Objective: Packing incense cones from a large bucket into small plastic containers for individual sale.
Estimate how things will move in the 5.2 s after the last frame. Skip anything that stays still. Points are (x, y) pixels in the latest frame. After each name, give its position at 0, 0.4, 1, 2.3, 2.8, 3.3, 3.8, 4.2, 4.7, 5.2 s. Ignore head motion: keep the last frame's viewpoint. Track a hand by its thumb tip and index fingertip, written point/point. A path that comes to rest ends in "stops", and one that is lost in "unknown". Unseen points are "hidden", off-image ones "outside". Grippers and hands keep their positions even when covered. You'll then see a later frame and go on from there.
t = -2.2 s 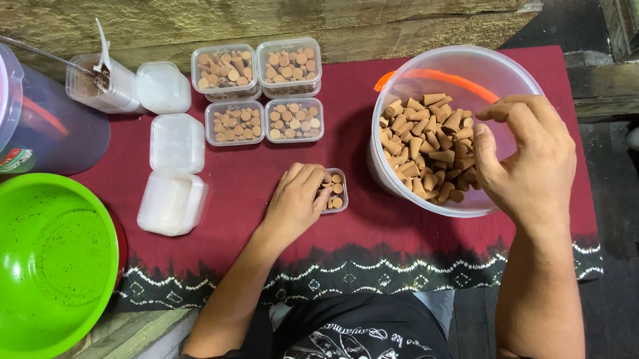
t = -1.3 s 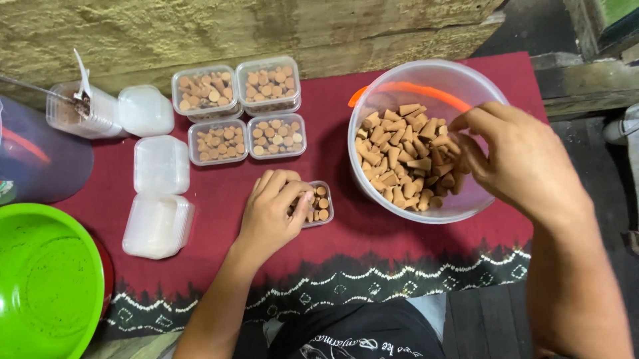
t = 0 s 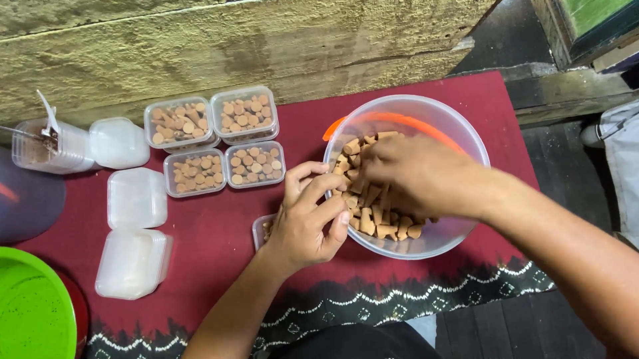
pale tan incense cone: hidden hidden hidden hidden (410, 195) (411, 197) (411, 197) (416, 191) (320, 266) (292, 246)
left hand: (348, 211)/(341, 216) (346, 212)/(341, 215) (347, 213)/(341, 216) (355, 217)/(356, 216) (397, 200)/(396, 196) (395, 193)/(391, 194) (395, 192)/(409, 180) (405, 196)/(405, 189) (244, 244)/(251, 240) (241, 265)/(242, 250)
right hand: (392, 196)/(365, 175) (407, 154)/(403, 149) (385, 213)/(374, 198) (394, 203)/(377, 191) (418, 198)/(418, 190) (416, 204)/(425, 198) (421, 201)/(421, 192) (422, 202)/(425, 178) (332, 280)/(324, 266) (299, 248)/(294, 240)

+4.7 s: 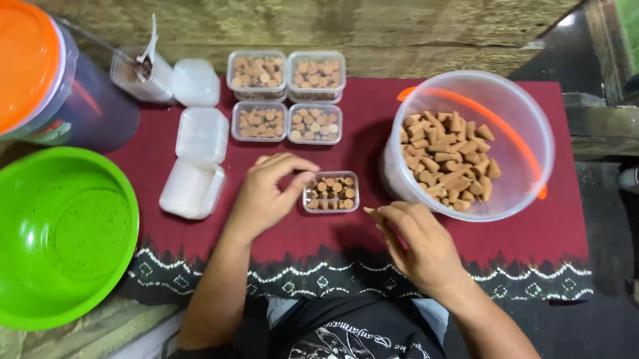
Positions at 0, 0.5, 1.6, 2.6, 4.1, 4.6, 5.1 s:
pale tan incense cone: (371, 211) (340, 199) (336, 194) hidden hidden hidden hidden
left hand: (312, 174)/(318, 173) (289, 207)/(293, 193) (295, 199)/(299, 188) (299, 192)/(317, 176) (459, 136)/(452, 145) (456, 134)/(444, 144) (453, 140)/(449, 142)
right hand: (380, 227)/(376, 211) (345, 202)/(343, 192) (336, 198)/(340, 196) (533, 183)/(510, 214) (465, 184)/(469, 180) (442, 198)/(454, 188) (481, 161)/(467, 153)

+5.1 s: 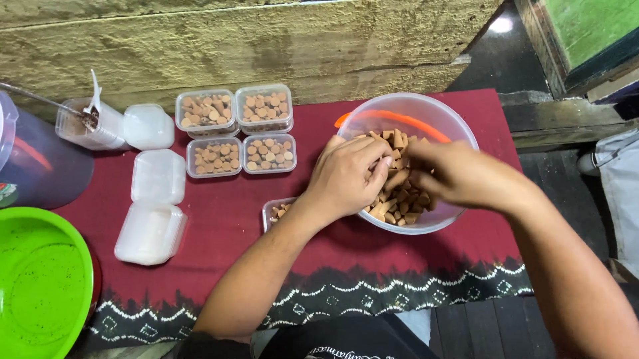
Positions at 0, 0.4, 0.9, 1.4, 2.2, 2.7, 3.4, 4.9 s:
brown incense cone: hidden hidden (392, 137) (400, 164) (399, 168) (398, 166) hidden hidden
left hand: (388, 160)/(386, 161) (388, 161)/(392, 161) (390, 166)/(395, 145) (397, 176)/(392, 166) (399, 177)/(392, 169) (399, 176)/(392, 167) (279, 213)/(283, 194) (284, 225)/(287, 223)
right hand: (421, 174)/(409, 167) (422, 170)/(416, 160) (402, 159)/(398, 150) (413, 163)/(413, 155) (414, 166)/(420, 165) (419, 168)/(427, 169) (432, 152)/(421, 146) (425, 153)/(422, 153)

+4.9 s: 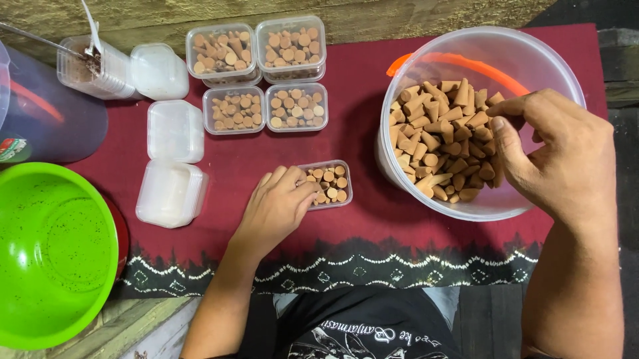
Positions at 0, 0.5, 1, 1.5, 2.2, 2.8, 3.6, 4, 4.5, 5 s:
left hand: (311, 195)/(314, 192) (309, 188)/(311, 191) (312, 193)/(321, 190) (419, 130)/(418, 141) (449, 93)/(460, 96) (412, 147)/(411, 144) (452, 161)/(458, 131) (439, 125)/(439, 120) (470, 158)/(472, 153) (467, 163)/(466, 159)
right hand: (502, 118)/(498, 117) (503, 116)/(501, 117) (512, 115)/(507, 119) (508, 67)/(513, 26) (516, 70)/(520, 34) (531, 58)/(518, 39) (542, 48)/(518, 40) (536, 54)/(520, 41) (543, 45)/(517, 40) (536, 48)/(515, 41)

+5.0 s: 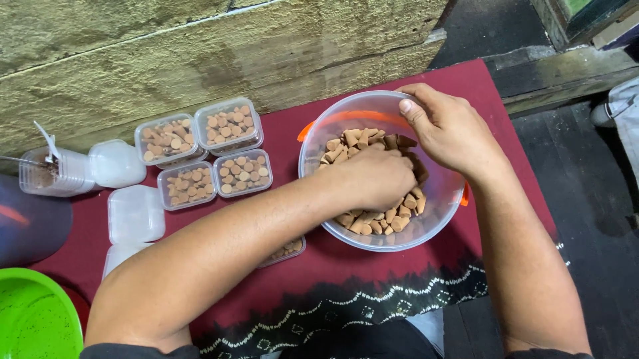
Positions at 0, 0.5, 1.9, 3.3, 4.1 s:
left hand: (399, 193)/(399, 189) (374, 149)/(369, 144) (372, 157)/(382, 153) (378, 160)/(355, 176) (372, 152)/(358, 159)
right hand: (405, 100)/(394, 95) (414, 99)/(402, 89) (384, 167)/(390, 162) (383, 164)/(386, 159) (387, 160)/(383, 149)

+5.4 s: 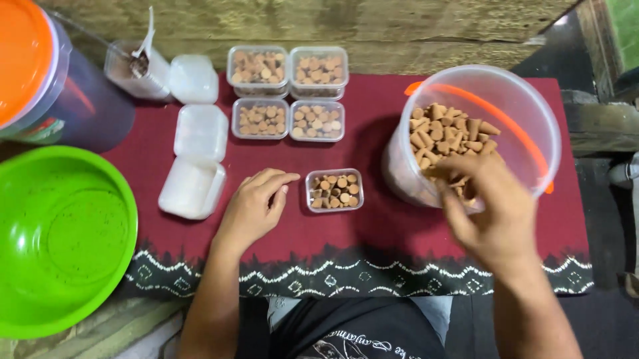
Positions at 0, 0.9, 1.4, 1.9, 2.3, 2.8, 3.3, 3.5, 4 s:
large clear bucket with orange handle: (475, 139) (475, 139) (475, 139) (475, 139) (475, 139) (470, 145) stops
brown incense cone: (431, 174) (329, 192) hidden hidden hidden hidden hidden hidden hidden
left hand: (281, 191)/(296, 177) (315, 216)/(322, 190) (317, 212)/(323, 190) (320, 212)/(326, 189) (316, 188)/(323, 184) (418, 153)/(428, 146) (412, 157)/(417, 155) stops
right hand: (447, 185)/(440, 170) (334, 194)/(336, 194) (331, 193)/(330, 194) (361, 204)/(360, 205) (517, 200)/(521, 208) (450, 157)/(450, 154) (439, 157)/(443, 156) (453, 138)/(445, 126) (460, 158)/(458, 163)

